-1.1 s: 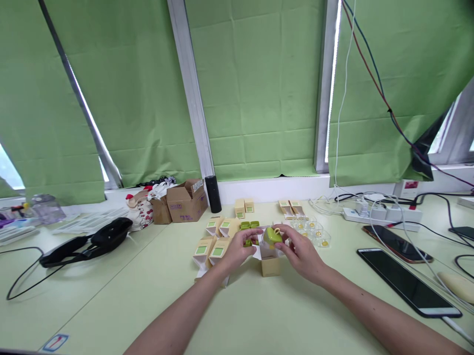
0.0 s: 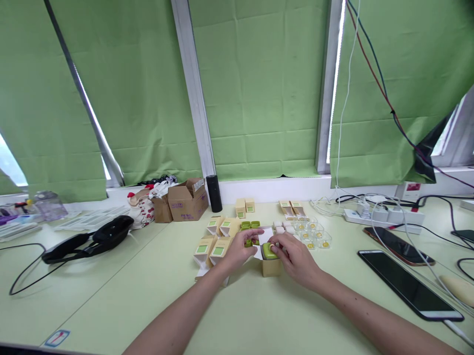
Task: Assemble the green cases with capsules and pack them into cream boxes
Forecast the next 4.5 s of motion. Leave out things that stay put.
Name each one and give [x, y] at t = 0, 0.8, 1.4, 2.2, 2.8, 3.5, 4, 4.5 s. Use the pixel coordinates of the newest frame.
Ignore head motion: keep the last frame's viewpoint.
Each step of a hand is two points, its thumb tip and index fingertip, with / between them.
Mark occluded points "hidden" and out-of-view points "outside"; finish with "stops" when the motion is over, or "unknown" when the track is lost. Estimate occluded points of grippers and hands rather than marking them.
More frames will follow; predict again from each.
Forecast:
left hand: [255, 253]/[264, 233] [255, 253]/[265, 232] [257, 249]/[265, 233] [268, 249]/[265, 234] stops
right hand: [274, 245]/[270, 249] [272, 249]/[270, 257] [282, 237]/[275, 242] [281, 238]/[280, 232] [281, 242]/[280, 232] [272, 245]/[275, 235] stops

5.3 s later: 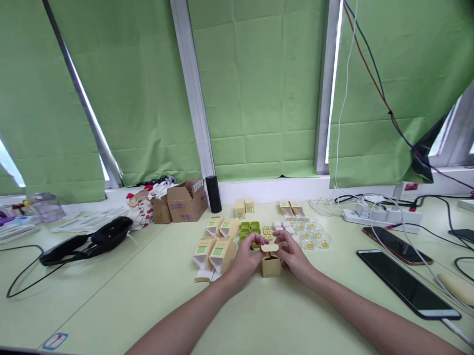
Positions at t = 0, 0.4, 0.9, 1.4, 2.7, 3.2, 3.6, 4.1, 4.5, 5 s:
left hand: [269, 249]/[265, 247] [269, 250]/[265, 247] [260, 251]/[265, 243] [267, 247]/[267, 245] [267, 255]/[269, 246] [266, 253]/[268, 244] [261, 247]/[264, 241] [258, 242]/[260, 241] [258, 240]/[259, 241] [276, 258]/[279, 247]
right hand: [272, 248]/[273, 237] [276, 246]/[275, 238] [275, 252]/[272, 243] [276, 255]/[271, 247] [276, 254]/[270, 244] [276, 260]/[269, 244] [283, 252]/[275, 236] [283, 255]/[274, 237] [285, 246]/[277, 236] [289, 250]/[279, 240]

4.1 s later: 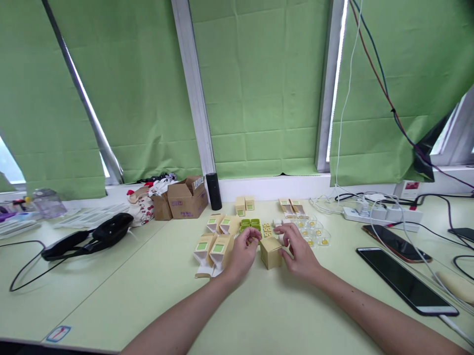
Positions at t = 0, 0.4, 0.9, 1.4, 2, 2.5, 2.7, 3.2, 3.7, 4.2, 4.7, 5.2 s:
cream cardboard box: [270, 253] [270, 252] [274, 251] [270, 226] [255, 207] [253, 209] stops
left hand: [258, 239]/[261, 238] [258, 237]/[260, 238] [276, 255]/[279, 243] [269, 229]/[271, 215] [259, 207]/[258, 199] [256, 215]/[258, 205] [261, 220]/[259, 211] [263, 219]/[259, 210] [264, 217]/[258, 208] [256, 210]/[256, 204] [253, 243]/[258, 246] [250, 249]/[254, 249]
right hand: [283, 252]/[274, 233] [285, 242]/[278, 233] [289, 247]/[279, 237] [288, 248]/[278, 236] [281, 260]/[274, 259] [278, 262]/[272, 261] [278, 262]/[272, 261] [278, 263]/[272, 261] [277, 263]/[272, 261] [277, 263]/[272, 262] [277, 263]/[272, 263] [277, 264]/[274, 266]

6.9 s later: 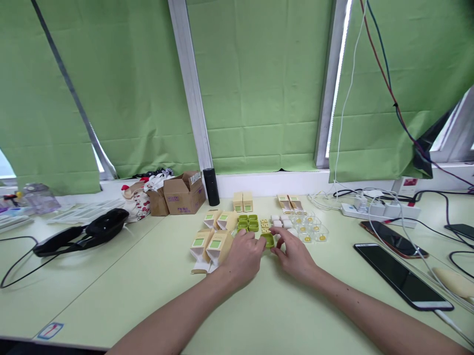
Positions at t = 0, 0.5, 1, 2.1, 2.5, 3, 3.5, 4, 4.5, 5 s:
green case shell: [267, 241] [268, 237] [269, 236] [268, 234] [269, 234] [270, 235] [270, 241] [254, 227] stops
left hand: [260, 247]/[262, 252] [257, 245]/[265, 235] [258, 242]/[268, 232] [264, 236]/[263, 234] [260, 234]/[264, 240] [260, 242]/[264, 227] [261, 246]/[275, 234] [257, 235]/[254, 220] stops
right hand: [276, 249]/[269, 232] [275, 245]/[270, 232] [274, 243]/[271, 229] [275, 243]/[272, 227] [273, 242]/[270, 228] [273, 240]/[270, 228] [271, 242]/[268, 230] [278, 241]/[269, 241] [276, 241]/[270, 240] [272, 234]/[269, 238]

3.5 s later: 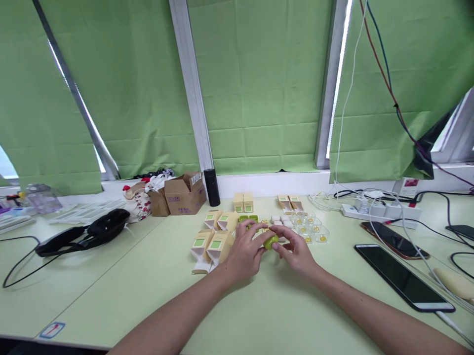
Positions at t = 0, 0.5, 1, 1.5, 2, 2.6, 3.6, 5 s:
green case shell: [270, 242] [255, 227] [254, 225] [254, 226] [255, 227] [259, 230] [263, 233] [267, 239]
left hand: [261, 247]/[275, 235] [257, 235]/[254, 221] [257, 234]/[252, 219] [256, 235]/[251, 220] [256, 236]/[252, 220] [261, 239]/[256, 223] [264, 244]/[261, 227] [266, 250]/[269, 233]
right hand: [272, 242]/[269, 230] [278, 241]/[269, 241] [276, 242]/[270, 240] [273, 234]/[269, 238] [270, 239]/[267, 239] [278, 225]/[279, 236] [272, 237]/[273, 235] [274, 237]/[269, 241]

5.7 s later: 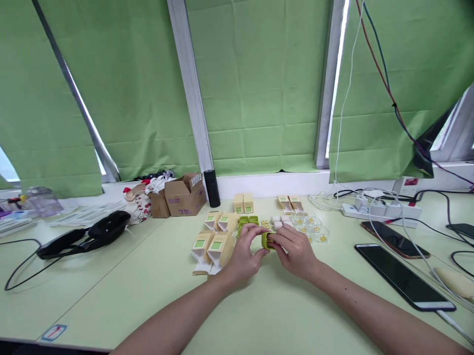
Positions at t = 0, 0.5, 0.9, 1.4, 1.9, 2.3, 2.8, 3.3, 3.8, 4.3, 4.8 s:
left hand: [265, 250]/[269, 233] [266, 248]/[267, 230] [261, 238]/[263, 233] [262, 239]/[263, 242] stops
right hand: [274, 240]/[268, 242] [275, 246]/[265, 229] [277, 244]/[268, 227] stops

